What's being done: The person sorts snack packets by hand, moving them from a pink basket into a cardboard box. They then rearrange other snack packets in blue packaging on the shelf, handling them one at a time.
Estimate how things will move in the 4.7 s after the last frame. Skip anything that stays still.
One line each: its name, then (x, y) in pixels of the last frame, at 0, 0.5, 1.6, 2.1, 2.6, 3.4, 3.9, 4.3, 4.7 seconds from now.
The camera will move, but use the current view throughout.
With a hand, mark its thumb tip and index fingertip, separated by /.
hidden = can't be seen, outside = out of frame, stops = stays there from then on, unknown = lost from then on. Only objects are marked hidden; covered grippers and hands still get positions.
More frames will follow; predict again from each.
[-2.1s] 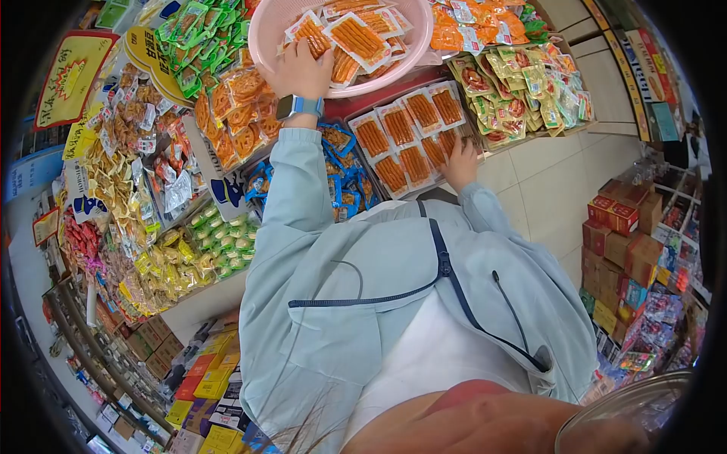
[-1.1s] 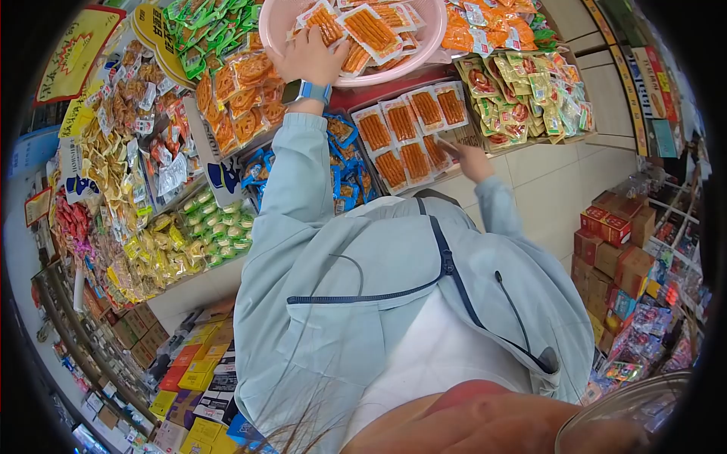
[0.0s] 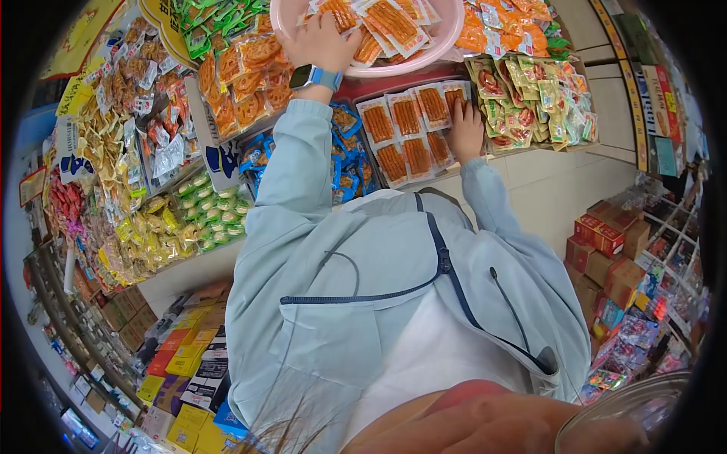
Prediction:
clear packet of orange snack sticks: (457, 101) (458, 106) (413, 18) (413, 18) (413, 18) hidden hidden hidden hidden
clear packet of orange snack sticks: hidden hidden (453, 103) (456, 109) (456, 115) (408, 18) stops
clear packet of orange snack sticks: hidden hidden hidden hidden hidden hidden (447, 102) (449, 105) (452, 121)
right hand: (454, 126)/(458, 101) (467, 131)/(466, 116) (442, 101)/(459, 75) (454, 134)/(458, 112) (452, 137)/(461, 123) (403, 54)/(411, 26) (443, 135)/(444, 104) (444, 131)/(445, 107) (449, 144)/(450, 123)

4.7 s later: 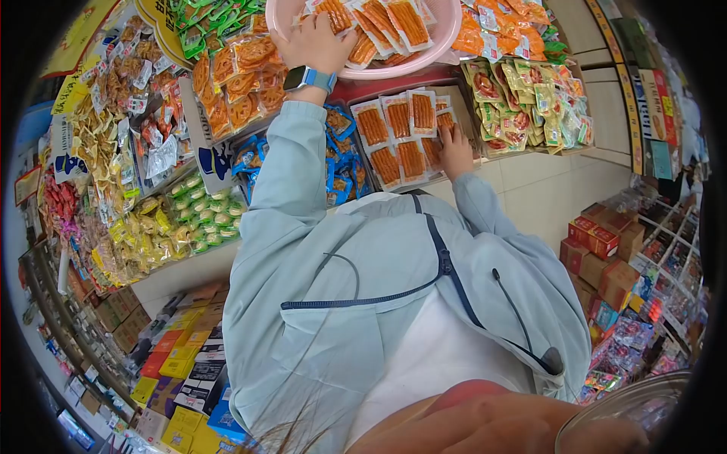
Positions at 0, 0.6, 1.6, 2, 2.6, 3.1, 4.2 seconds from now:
clear packet of orange snack sticks: (446, 124) (472, 39) (391, 16) (391, 16) hidden hidden hidden
clear packet of orange snack sticks: (423, 111) (423, 111) (425, 110) (429, 122) (387, 20) stops
clear packet of orange snack sticks: hidden hidden hidden (437, 149) (391, 16) outside hidden
left hand: (349, 30)/(323, 14) (350, 30)/(324, 16) (351, 30)/(322, 11) (350, 31)/(322, 12) (351, 31)/(323, 15) (365, 41)/(328, 13) (373, 36)/(331, 7)
right hand: (443, 147)/(445, 126) (474, 53)/(479, 29) (419, 133)/(428, 107) (432, 139)/(436, 121) (405, 38)/(399, 12) (413, 38)/(411, 8) (451, 31)/(451, 9)

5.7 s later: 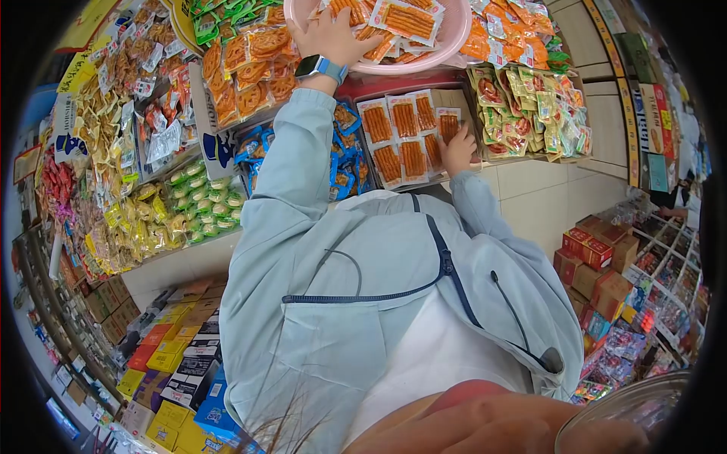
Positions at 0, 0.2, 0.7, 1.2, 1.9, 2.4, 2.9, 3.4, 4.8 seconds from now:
clear packet of orange snack sticks: (449, 126) (450, 126) (449, 128) (454, 124) (423, 21) stops
right hand: (440, 142)/(466, 124) (440, 139)/(468, 125) (439, 143)/(460, 133) (451, 135)/(459, 129) (451, 50)/(468, 29) (434, 164)/(449, 147) (465, 149)/(463, 140) (468, 160)/(464, 151) (454, 155)/(449, 145)

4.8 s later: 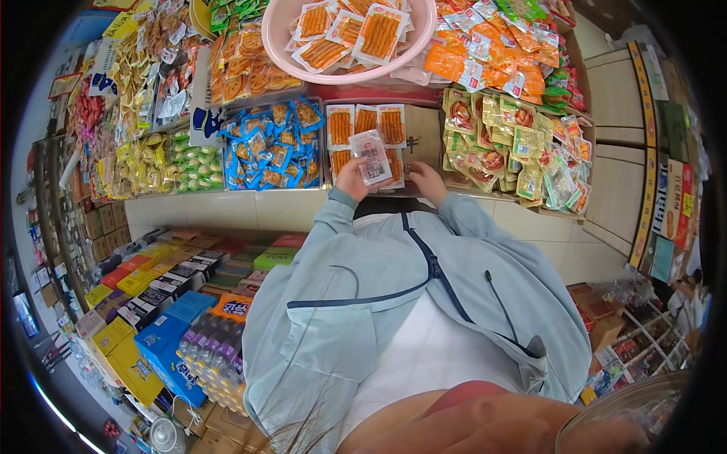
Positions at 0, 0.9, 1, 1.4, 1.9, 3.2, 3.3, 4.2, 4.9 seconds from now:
clear snack packet with white printed back: (370, 157) (396, 167) (398, 164) (365, 137) (282, 47) (299, 16) stops
clear packet of orange snack sticks: (392, 168) (392, 168) (392, 168) (392, 168) (394, 164) (404, 180) (406, 172) (386, 27) (386, 27)
clear packet of orange snack sticks: hidden hidden hidden hidden hidden hidden hidden (361, 167) (291, 33)
left hand: (364, 158)/(374, 149) (393, 179)/(396, 170) (389, 176)/(390, 166) (349, 155)/(352, 141) (280, 66)/(280, 55) (324, 128)/(329, 118) (348, 164)/(353, 153) (360, 185)/(363, 150) (304, 52)/(261, 22)
right hand: (410, 174)/(412, 163) (406, 165)/(400, 160) (406, 163)/(401, 158) (396, 170)/(413, 161) (388, 181)/(407, 156) (408, 185)/(412, 172) (418, 179)/(415, 160) (389, 117)/(394, 95) (387, 153)/(389, 140)

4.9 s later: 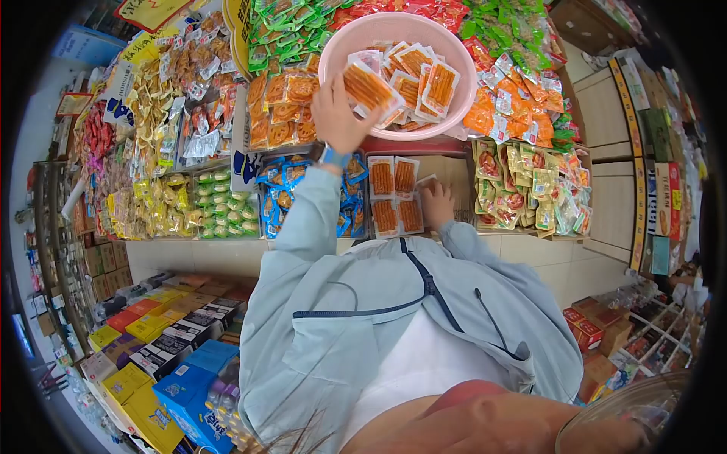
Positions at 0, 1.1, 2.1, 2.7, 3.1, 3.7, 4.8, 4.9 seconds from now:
clear packet of orange snack sticks: (369, 89) (353, 67) stops
clear packet of orange snack sticks: (427, 186) (382, 166) (336, 84) (333, 84) (342, 77) (372, 83) hidden hidden
clear packet of orange snack sticks: (410, 215) (410, 215) (422, 206) (438, 93) stops
clear packet of orange snack sticks: (406, 176) (406, 176) (406, 176) (406, 176) (394, 173) (432, 178) (389, 74) (389, 74)
left hand: (378, 108)/(341, 72) (383, 177)/(380, 174) (361, 100)/(338, 75) (341, 98)/(330, 80) (343, 90)/(337, 76) (408, 169)/(412, 145) (408, 103)/(401, 69) (405, 104)/(401, 71)
right hand: (423, 201)/(424, 189) (417, 203)/(428, 194) (421, 213)/(425, 205) (442, 130)/(452, 120) (394, 206)/(380, 190) (436, 196)/(437, 179) (425, 226)/(433, 206) (427, 229)/(432, 206)

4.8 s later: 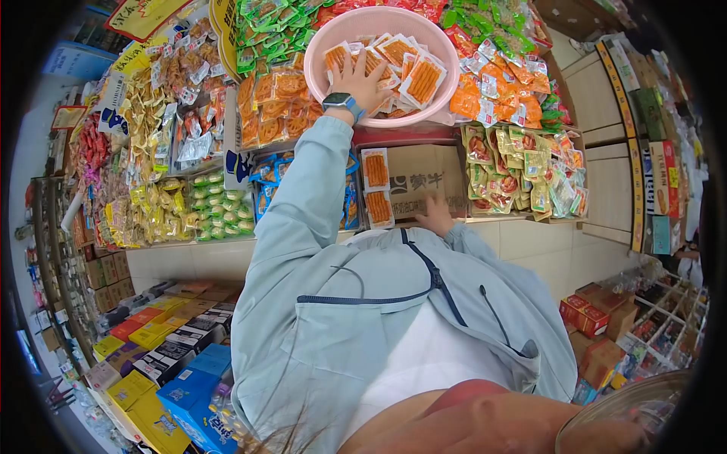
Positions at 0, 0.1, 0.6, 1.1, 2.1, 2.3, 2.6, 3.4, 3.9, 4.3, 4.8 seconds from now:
clear packet of orange snack sticks: (378, 208) (378, 208) (380, 212) (380, 211) (382, 206) (382, 206) (384, 207) (374, 70) stops
clear packet of orange snack sticks: (375, 169) (375, 169) (375, 169) (375, 169) (412, 178) (412, 178) (414, 182) (412, 185) (415, 185) (413, 206) (413, 207)
left hand: (392, 91)/(383, 59) (389, 93)/(384, 61) (388, 219)/(386, 202) (386, 218)/(383, 197) (387, 222)/(384, 198) (385, 215)/(385, 194) (391, 215)/(393, 192) (389, 84)/(380, 62) (411, 204)/(416, 176) (409, 232)/(412, 187) (408, 228)/(409, 187)
right hand: (419, 215)/(426, 195) (421, 218)/(425, 194) (396, 202)/(391, 198) (393, 198)/(389, 195) (421, 182)/(423, 182) (416, 185)/(423, 185) (419, 191)/(422, 187) (421, 192)/(421, 188) (422, 195)/(421, 191) (420, 214)/(415, 209) (421, 215)/(411, 209)

